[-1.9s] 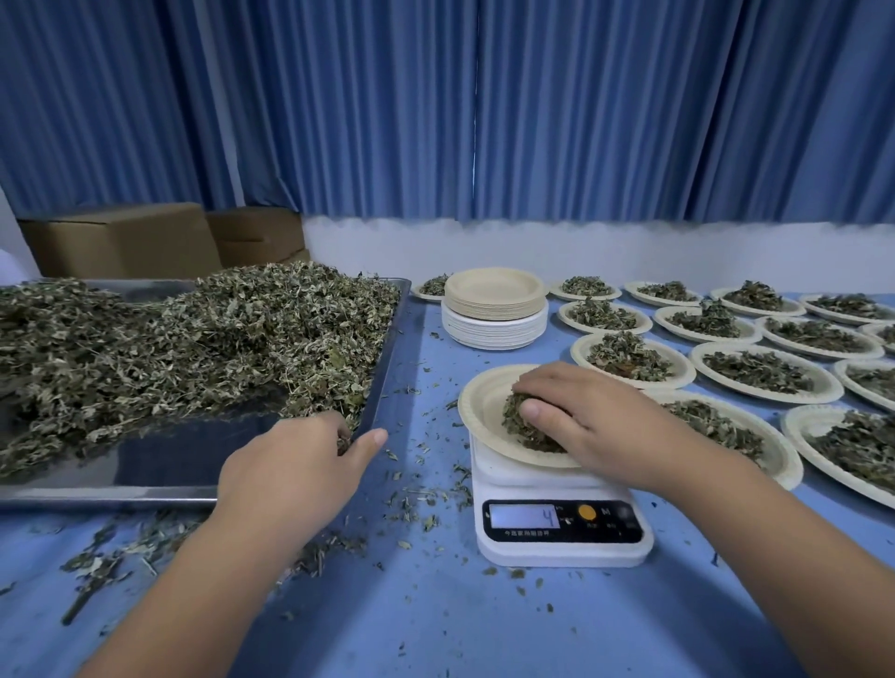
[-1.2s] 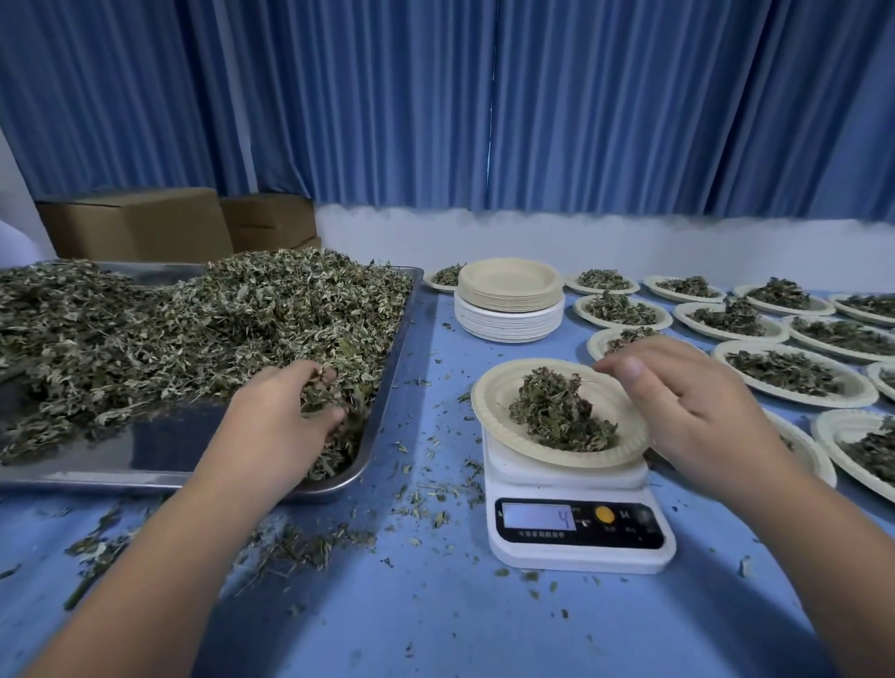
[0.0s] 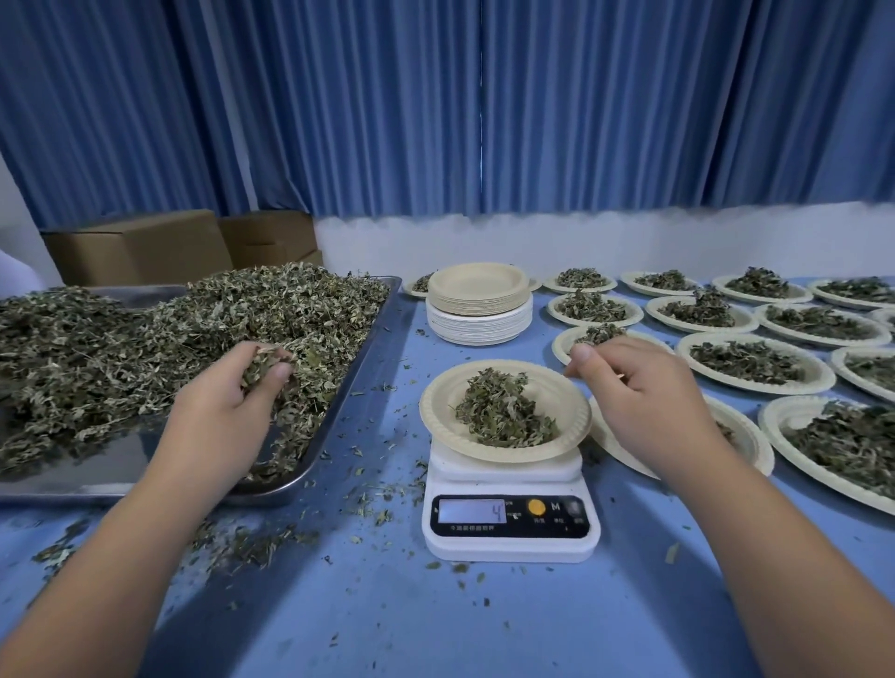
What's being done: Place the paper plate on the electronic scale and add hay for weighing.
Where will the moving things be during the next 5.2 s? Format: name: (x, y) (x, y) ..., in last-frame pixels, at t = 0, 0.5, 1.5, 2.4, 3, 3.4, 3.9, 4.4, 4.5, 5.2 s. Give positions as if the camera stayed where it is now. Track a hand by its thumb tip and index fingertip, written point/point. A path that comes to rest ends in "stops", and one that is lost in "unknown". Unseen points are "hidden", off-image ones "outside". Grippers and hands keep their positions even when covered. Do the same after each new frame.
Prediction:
beige paper plate: (505, 411) (505, 411) (505, 411) (505, 411) (505, 411) (505, 411) (503, 410) (608, 410) (687, 430) hidden
handful of dried hay: (263, 366) (536, 321) (520, 397) hidden hidden hidden hidden hidden hidden hidden
left hand: (284, 362)/(293, 366) (558, 335)/(543, 333) (340, 360)/(301, 407) (290, 448)/(299, 431) (305, 463)/(316, 447) (356, 380)/(373, 368) (424, 402)/(433, 371) (474, 460)/(502, 378) (563, 498)/(587, 399) unknown
right hand: (576, 350)/(576, 388) (604, 338)/(592, 380) (582, 357)/(585, 395) (575, 348)/(558, 376) (582, 346)/(568, 379) (598, 380)/(599, 412) (589, 400)/(581, 436) (735, 416)/(733, 446) (851, 449)/(833, 466) unknown

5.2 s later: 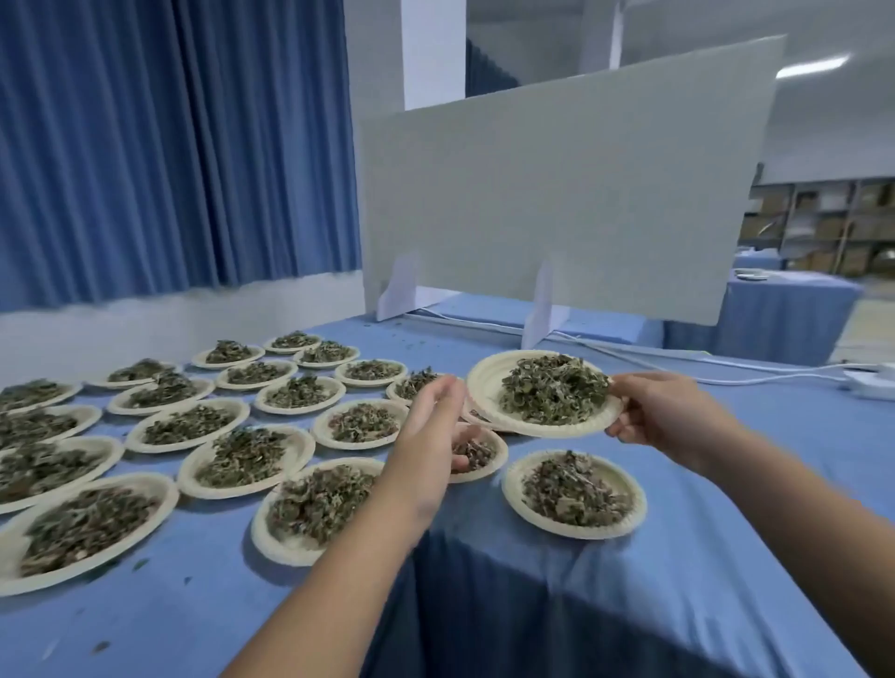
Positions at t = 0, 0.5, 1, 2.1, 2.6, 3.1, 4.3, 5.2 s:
beige paper plate: (545, 393) (622, 434) (611, 433) hidden hidden hidden hidden hidden
left hand: (455, 381)/(467, 374) (456, 404)/(469, 401) (435, 409)/(445, 408) outside outside outside outside unknown
right hand: (610, 393)/(601, 401) (680, 448)/(675, 453) (654, 436)/(662, 457) outside outside outside outside outside

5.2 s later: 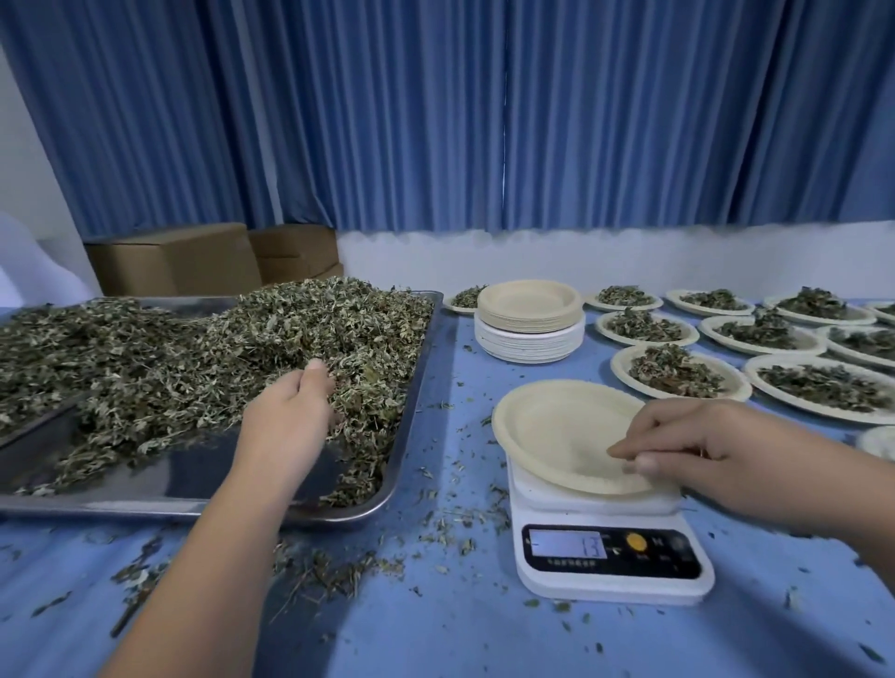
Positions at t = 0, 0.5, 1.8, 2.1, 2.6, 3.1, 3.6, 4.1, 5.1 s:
handful of dried hay: hidden hidden hidden (363, 444) (341, 394) (412, 311) (603, 398) (589, 430) (589, 430)
left hand: (313, 352)/(339, 383) (397, 403)/(389, 398) (430, 448)/(383, 468) (415, 449)/(382, 429) (362, 389)/(347, 370) (415, 312)/(421, 320) (630, 371)/(613, 373) (574, 334)/(581, 344) (418, 426)/(381, 447)
right hand: (625, 462)/(600, 461) (638, 415)/(623, 436) (646, 404)/(631, 432) (643, 399)/(645, 431) (652, 393)/(654, 429) (659, 389)/(656, 427) (675, 384)/(672, 423) (677, 385)/(673, 423) (667, 394)/(671, 438)

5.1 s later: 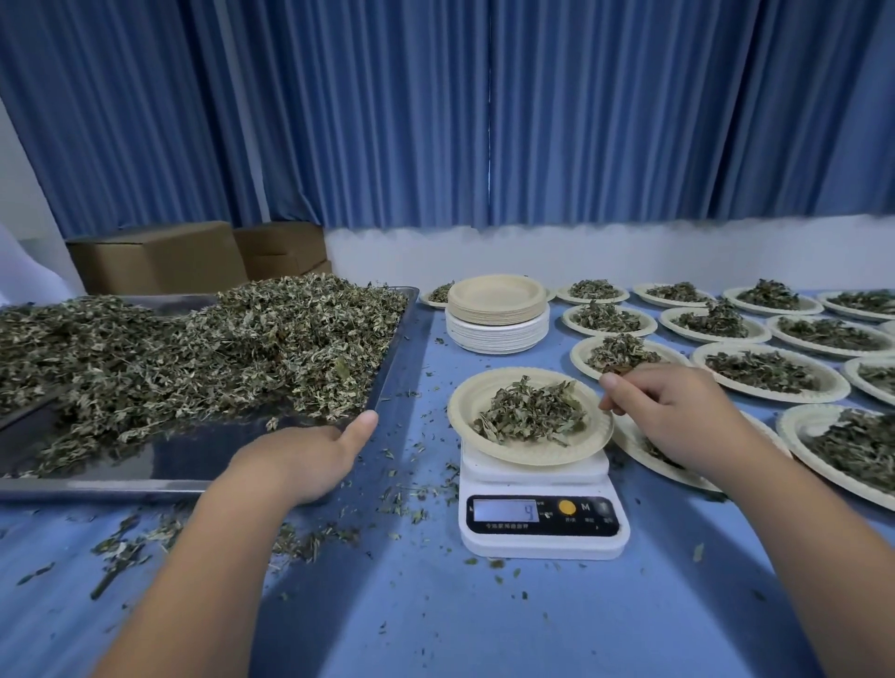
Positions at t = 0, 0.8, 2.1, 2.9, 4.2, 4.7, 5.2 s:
handful of dried hay: hidden (342, 423) (522, 394) hidden hidden hidden hidden
handful of dried hay: hidden hidden hidden hidden (360, 377) (546, 365) (531, 399)
left hand: (376, 409)/(348, 432) (373, 407)/(336, 452) (430, 322)/(438, 328) (326, 402)/(349, 404) (357, 361)/(369, 359) (553, 356)/(564, 332) (412, 391)/(418, 373)
right hand: (600, 377)/(602, 416) (599, 375)/(601, 415) (618, 362)/(615, 399) (611, 366)/(612, 405) stops

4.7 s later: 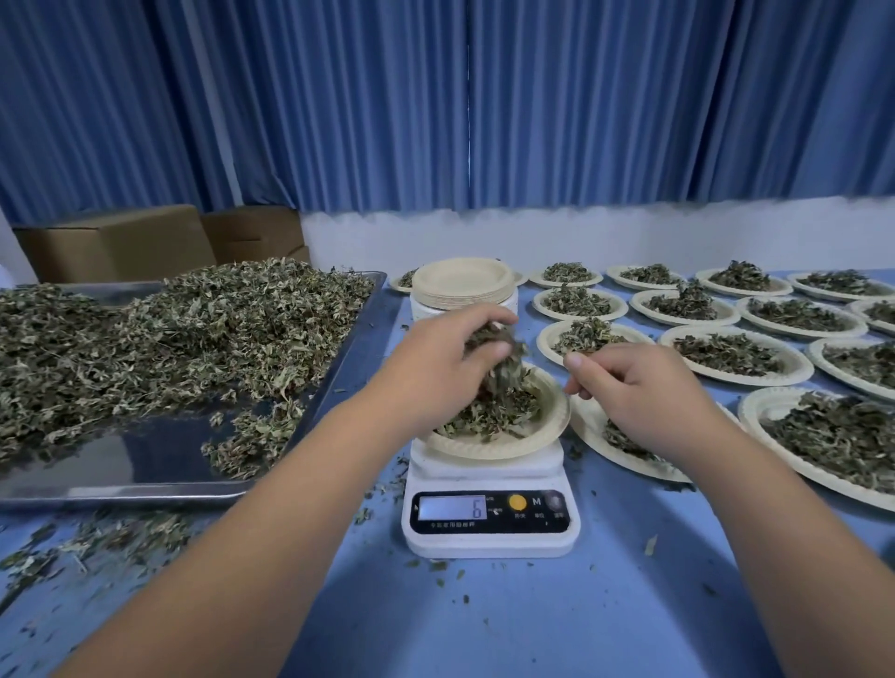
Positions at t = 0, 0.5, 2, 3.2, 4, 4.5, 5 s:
beige paper plate: (492, 414) (492, 414) (484, 407) (758, 340) (711, 369) stops
handful of dried hay: (498, 352) (484, 388) hidden hidden hidden hidden hidden
left hand: (505, 342)/(518, 317) (362, 382)/(370, 362) (285, 370)/(299, 360) (343, 390)/(345, 402) (348, 388)/(347, 399) (351, 387)/(351, 402) (353, 389)/(321, 372)
right hand: (567, 354)/(568, 397) (565, 353)/(568, 398) (556, 386)/(565, 424) (859, 384)/(857, 398) (794, 378)/(798, 389) (650, 315)/(644, 341) (457, 285)/(463, 269)

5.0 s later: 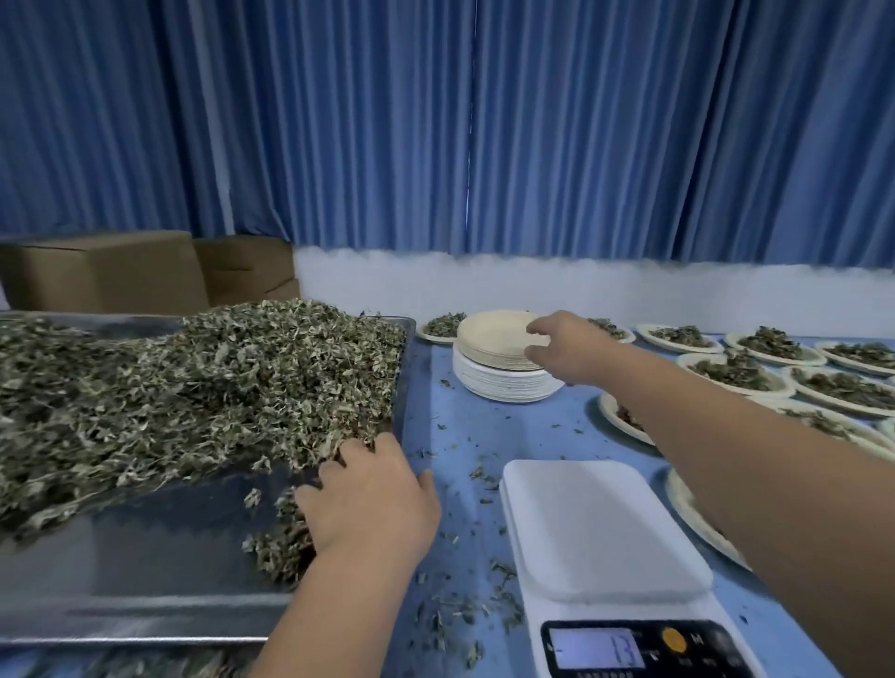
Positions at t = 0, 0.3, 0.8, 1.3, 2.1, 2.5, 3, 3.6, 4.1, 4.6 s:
beige paper plate: (503, 334) (503, 332) (499, 327) (504, 324) (562, 409) (600, 484) (618, 510) stops
left hand: (426, 468)/(381, 442) (425, 473)/(385, 454) (427, 476)/(387, 459) (426, 474)/(384, 453) (435, 462)/(380, 455) (418, 444)/(365, 453) (339, 401)/(321, 436) (394, 409)/(360, 428) (415, 468)/(380, 456) (397, 567)/(369, 540)
right hand: (526, 346)/(526, 327) (506, 354)/(504, 352) (515, 334)/(518, 355) (522, 324)/(514, 340) (614, 457)/(593, 455) (668, 539)/(639, 536) (670, 534)/(680, 552) (729, 487)/(698, 518) (677, 478)/(691, 530) (685, 472)/(698, 529)

